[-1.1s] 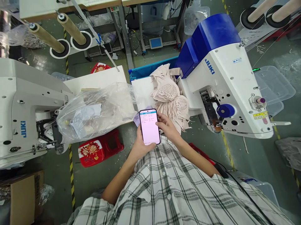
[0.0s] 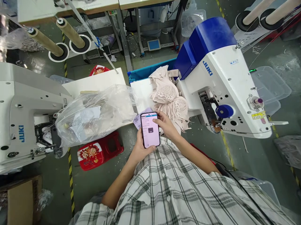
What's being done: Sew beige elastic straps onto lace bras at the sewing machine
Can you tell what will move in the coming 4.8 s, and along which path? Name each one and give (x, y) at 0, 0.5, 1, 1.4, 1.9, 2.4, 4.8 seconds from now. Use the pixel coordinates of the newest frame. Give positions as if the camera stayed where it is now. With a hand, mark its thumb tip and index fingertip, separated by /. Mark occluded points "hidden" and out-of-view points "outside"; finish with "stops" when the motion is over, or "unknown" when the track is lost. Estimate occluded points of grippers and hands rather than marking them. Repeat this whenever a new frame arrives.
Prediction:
purple paper ticket: (139, 119) (138, 120) (138, 120) (137, 120) (137, 120) (137, 120) (155, 122)
left hand: (156, 145)/(144, 125) (157, 145)/(145, 124) (157, 146)/(145, 123) (158, 144)/(144, 122) (157, 144)/(144, 123) (157, 145)/(144, 122) (144, 142)/(144, 141)
right hand: (152, 119)/(152, 114) (154, 119)/(150, 113) (155, 117)/(150, 112) (154, 117)/(150, 112) (154, 117)/(150, 112) (154, 117)/(150, 113) (156, 125)/(159, 127)

